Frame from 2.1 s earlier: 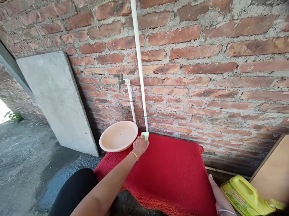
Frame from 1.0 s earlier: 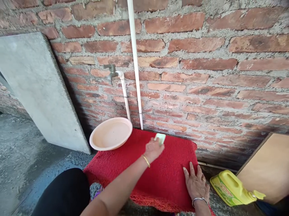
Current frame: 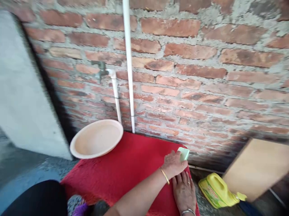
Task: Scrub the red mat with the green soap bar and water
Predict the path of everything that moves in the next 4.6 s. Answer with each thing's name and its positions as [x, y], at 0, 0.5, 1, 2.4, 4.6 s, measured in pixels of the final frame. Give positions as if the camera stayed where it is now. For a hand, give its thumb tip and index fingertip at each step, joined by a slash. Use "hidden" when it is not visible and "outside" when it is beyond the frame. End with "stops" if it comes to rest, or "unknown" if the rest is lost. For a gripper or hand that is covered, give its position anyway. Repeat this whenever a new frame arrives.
pale green soap bar: [183, 154] [126, 143] [182, 158] [190, 177] hidden
left hand: [184, 161]/[179, 155] [129, 149]/[126, 145] [185, 165]/[179, 158] [192, 183]/[187, 177] unknown
right hand: [175, 182]/[175, 173] [171, 178]/[175, 170] [174, 180]/[174, 175] [211, 182]/[209, 180] [181, 180]/[177, 176]

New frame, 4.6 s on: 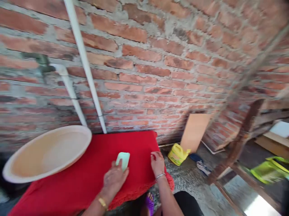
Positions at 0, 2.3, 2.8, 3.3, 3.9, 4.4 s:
pale green soap bar: hidden [81, 167] [159, 169] [124, 151] [129, 150] [118, 136]
right hand: [151, 155]/[149, 154] [159, 150]/[158, 151] [172, 150]/[170, 152] [163, 149]/[163, 150] [149, 153]/[155, 149] [149, 152]/[155, 149]

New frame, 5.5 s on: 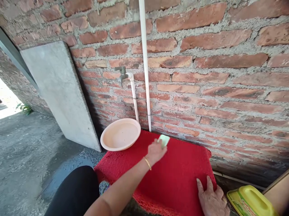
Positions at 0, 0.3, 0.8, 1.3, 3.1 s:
pale green soap bar: [163, 141] [147, 140] [223, 171] [149, 134] [228, 177]
left hand: [165, 147]/[162, 143] [149, 145]/[146, 140] [228, 180]/[217, 170] [151, 138]/[147, 135] [233, 188]/[220, 174]
right hand: [200, 178]/[209, 177] [200, 178]/[209, 177] [202, 185]/[207, 186] [200, 179]/[208, 177] [204, 190]/[209, 186]

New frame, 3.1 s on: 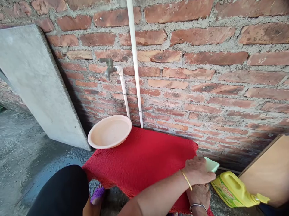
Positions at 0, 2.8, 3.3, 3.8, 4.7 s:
pale green soap bar: [210, 166] [132, 155] [192, 182] [131, 161] outside
left hand: [214, 175]/[204, 163] [132, 161]/[130, 154] [197, 199]/[190, 181] [129, 169]/[129, 160] outside
right hand: [190, 179]/[195, 175] [215, 175]/[210, 175] [218, 178]/[212, 177] [212, 177]/[209, 174] [210, 178]/[210, 178]

